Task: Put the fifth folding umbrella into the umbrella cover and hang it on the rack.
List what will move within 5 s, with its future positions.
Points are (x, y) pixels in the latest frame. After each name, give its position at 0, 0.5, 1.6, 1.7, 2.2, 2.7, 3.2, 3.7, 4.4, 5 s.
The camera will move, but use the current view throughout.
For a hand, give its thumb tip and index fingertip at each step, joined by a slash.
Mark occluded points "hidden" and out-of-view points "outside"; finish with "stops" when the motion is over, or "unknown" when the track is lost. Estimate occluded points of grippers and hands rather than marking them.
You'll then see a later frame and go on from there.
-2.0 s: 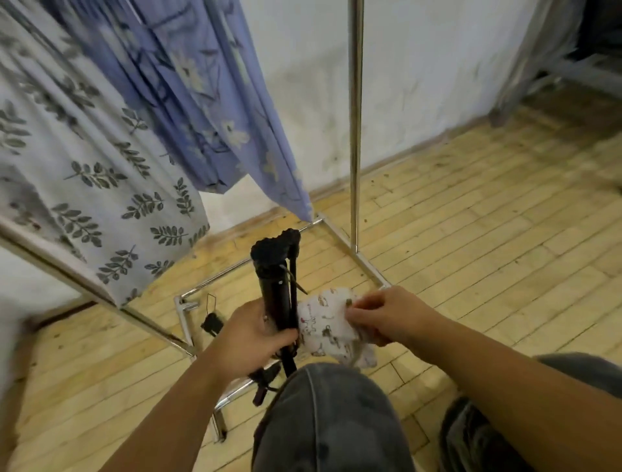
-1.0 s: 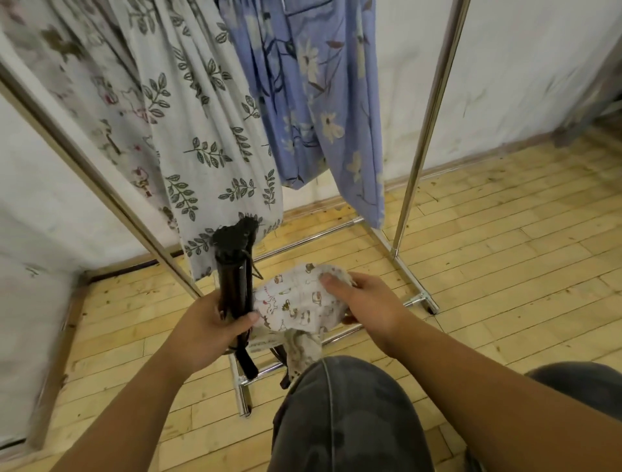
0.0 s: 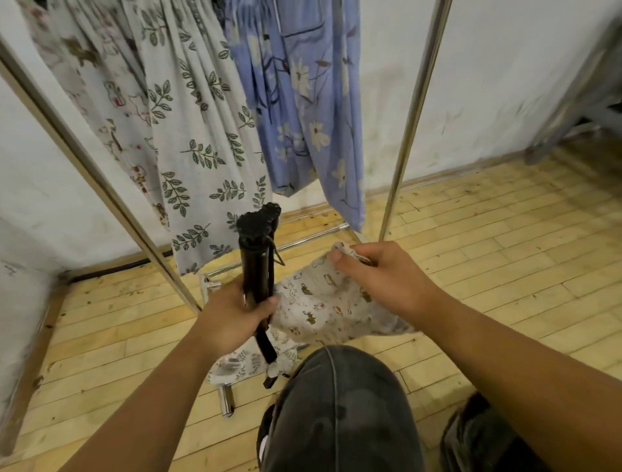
black hand pump: (259, 287) (332, 235) (331, 282) (332, 281) (343, 282) (341, 289) (342, 288) (358, 343) (334, 334) (272, 291)
cartoon-print drawstring bag: (330, 304) (438, 348) (358, 308) (360, 304) (370, 302) (368, 302) (381, 318) (427, 400) (436, 404) (425, 386)
leaf-print drawstring bag: (248, 360) (242, 351) (242, 351) (242, 351) (242, 351) (242, 351) (242, 351) (242, 351) (242, 351) (283, 362)
left hand: (281, 295)/(274, 286) (362, 259)/(358, 253) (353, 281)/(338, 281) (354, 279)/(340, 279) (364, 286)/(349, 292) (362, 293)/(350, 295) (368, 281)/(354, 285) (386, 357)/(383, 343) (368, 335)/(359, 317) (327, 280)/(321, 279)
right hand: (335, 249)/(362, 283) (429, 281)/(413, 287) (414, 328)/(414, 328) (419, 328)/(421, 330) (410, 332)/(419, 336) (388, 294)/(385, 299) (389, 304)/(389, 305) (438, 354)/(437, 339) (434, 346)/(426, 348) (421, 353)/(409, 344)

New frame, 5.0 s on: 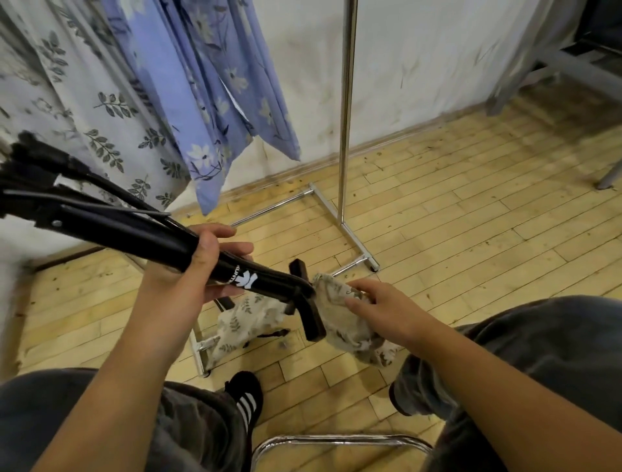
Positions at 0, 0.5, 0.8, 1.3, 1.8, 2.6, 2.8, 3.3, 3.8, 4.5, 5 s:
black hand pump: (165, 243) (186, 251) (149, 249) (253, 227) (344, 188) (349, 195) (368, 198) (388, 210) (426, 204) (437, 206) (457, 207)
cartoon-print drawstring bag: (350, 323) (347, 324) (347, 321) (345, 321) (344, 322) (356, 320) (354, 328) (358, 340) (351, 321) (342, 321) (354, 314)
leaf-print drawstring bag: (248, 323) (282, 336) (265, 331) (291, 346) (307, 359) (306, 352) (299, 350) (303, 352) (309, 362) stops
left hand: (210, 227)/(229, 232) (230, 244)/(226, 246) (210, 234)/(216, 239) (298, 225)/(291, 240) (312, 335)/(299, 281) (300, 302)/(309, 302) (302, 299)/(312, 301) (306, 303)/(325, 284) (285, 292)/(297, 295) (266, 285)/(296, 310) (301, 303)/(304, 265)
right hand: (346, 295)/(338, 288) (349, 292)/(340, 287) (348, 290)/(339, 282) (301, 320)/(312, 256) (325, 283)/(327, 269) (335, 276)/(339, 257) (336, 283)/(344, 270) (327, 290)/(337, 284) (336, 282)/(339, 270) (347, 280)/(345, 273) (360, 260)/(364, 262)

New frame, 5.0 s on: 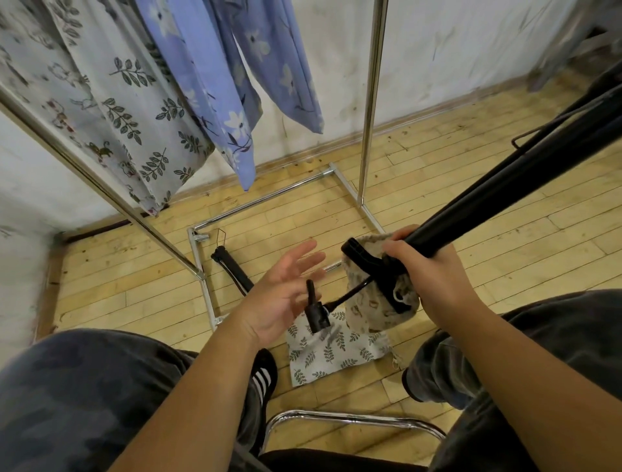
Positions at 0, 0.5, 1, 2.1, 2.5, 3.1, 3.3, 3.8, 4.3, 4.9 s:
black hand pump: (496, 190) (476, 193) (504, 207) (433, 217) (386, 342) (348, 281) (345, 279) (341, 339) (375, 306) (347, 325)
cartoon-print drawstring bag: (374, 300) (365, 317) (363, 321) (354, 286) (337, 283) (338, 298) (335, 304) (345, 297) (341, 297) (369, 279)
left hand: (319, 285)/(323, 247) (331, 252)/(361, 272) (345, 311)/(331, 337) (345, 296)/(336, 251) (324, 291)/(328, 256) (316, 289)/(309, 255) (308, 277)/(283, 257) (312, 269)/(306, 268) (287, 254)/(300, 262) (343, 259)/(353, 273)
right hand: (383, 244)/(387, 246) (364, 248)/(365, 255) (372, 239)/(376, 247) (362, 284)/(375, 261) (362, 312)/(350, 269) (344, 307)/(344, 260) (344, 293)/(342, 264) (345, 294)/(354, 250) (403, 286)/(397, 293) (388, 256)/(375, 270)

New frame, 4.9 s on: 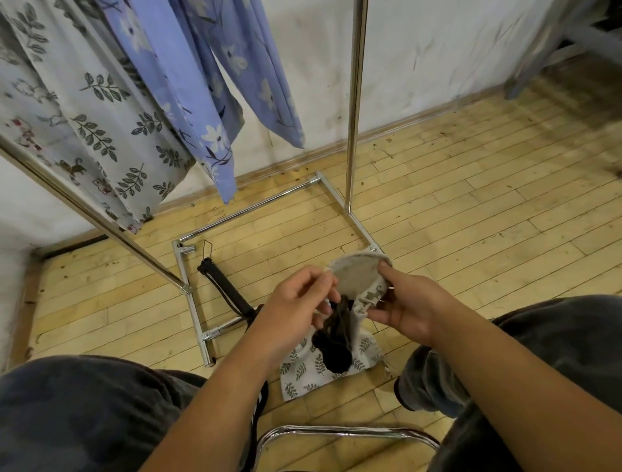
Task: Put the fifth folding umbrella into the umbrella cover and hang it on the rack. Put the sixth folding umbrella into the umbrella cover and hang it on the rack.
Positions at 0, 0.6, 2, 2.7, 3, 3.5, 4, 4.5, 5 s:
black hand pump: (335, 341) (317, 336) hidden (287, 14) outside outside outside hidden hidden
cartoon-print drawstring bag: (356, 292) (340, 298) (335, 345) (332, 194) (352, 39) (285, 2) (329, 108) stops
leaf-print drawstring bag: (324, 368) (324, 368) (324, 368) (324, 368) (324, 368) (324, 368) (324, 368) (324, 368) (324, 348)
left hand: (329, 273)/(340, 287) (344, 284)/(345, 289) (348, 291)/(349, 300) outside outside outside outside (293, 232)/(298, 233) (304, 325)/(297, 316)
right hand: (375, 267)/(362, 281) (345, 295)/(341, 273) (318, 309)/(310, 309) outside/(317, 15) outside outside (275, 7)/(286, 25) (337, 243)/(340, 248) (357, 326)/(371, 319)

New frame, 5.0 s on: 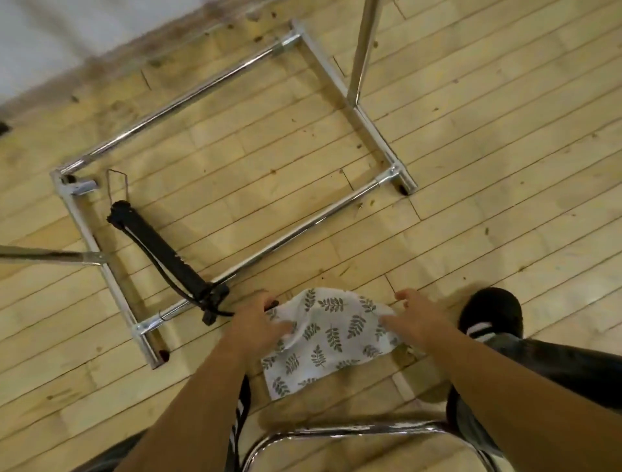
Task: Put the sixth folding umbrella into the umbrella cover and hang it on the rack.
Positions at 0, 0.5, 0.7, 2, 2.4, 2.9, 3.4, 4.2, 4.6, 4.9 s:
leaf-print drawstring bag: (326, 339) (313, 289) (315, 298) (310, 312) (321, 343) (319, 301) (359, 326) (323, 324) (359, 342) (416, 408)
black hand pump: (165, 261) (165, 261) (165, 261) (165, 261) (165, 261) (165, 261) (165, 261) (171, 253) (162, 241) (74, 297)
left hand: (293, 321)/(281, 297) (261, 270)/(260, 257) (316, 225)/(309, 218) (288, 256)/(303, 274) (253, 303)/(270, 318) (228, 313)/(243, 318) (207, 322)/(201, 314) (212, 269)/(196, 276) (241, 283)/(227, 268) (267, 390)/(234, 336)
right hand: (378, 317)/(395, 295) (355, 275)/(354, 271) (330, 262)/(320, 241) (321, 238)/(315, 254) (353, 356)/(341, 304) (403, 307)/(386, 308) (353, 248)/(371, 308) (339, 268)/(334, 302) (393, 290)/(372, 265) (502, 401)/(440, 321)

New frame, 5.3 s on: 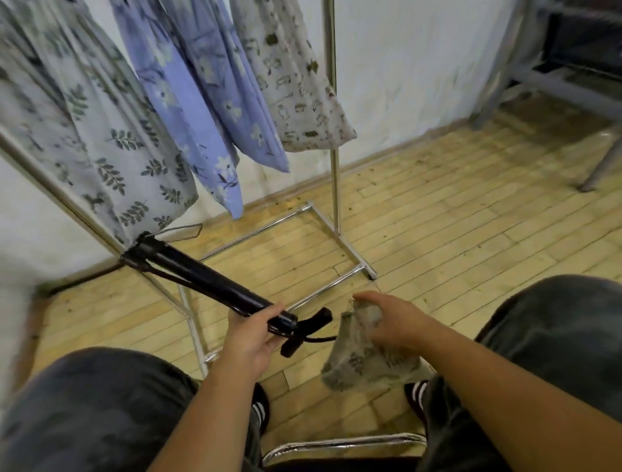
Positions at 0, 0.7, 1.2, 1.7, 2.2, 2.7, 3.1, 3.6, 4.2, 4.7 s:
leaf-print drawstring bag: (367, 355) (372, 364) (360, 371) (326, 372) (353, 339) (347, 338) (338, 355) (342, 359) (331, 359) (352, 325)
black hand pump: (222, 289) (245, 293) (263, 274) (373, 229) (448, 214) (451, 223) (444, 250) (442, 274) (381, 272) (306, 315)
left hand: (286, 307)/(262, 298) (308, 311)/(300, 307) (332, 314)/(323, 300) (306, 311)/(316, 295) (341, 341)/(335, 324) (350, 358)/(355, 350) (310, 343)/(313, 330) (333, 364)/(321, 324) (322, 347)/(311, 317) (328, 332)/(332, 315)
right hand: (368, 328)/(352, 290) (335, 353)/(339, 287) (316, 346)/(314, 320) (322, 303)/(325, 311) (350, 265)/(343, 266) (345, 274)/(340, 276) (334, 299)/(325, 294) (336, 302)/(319, 287) (336, 342)/(327, 339) (336, 367)/(338, 330)

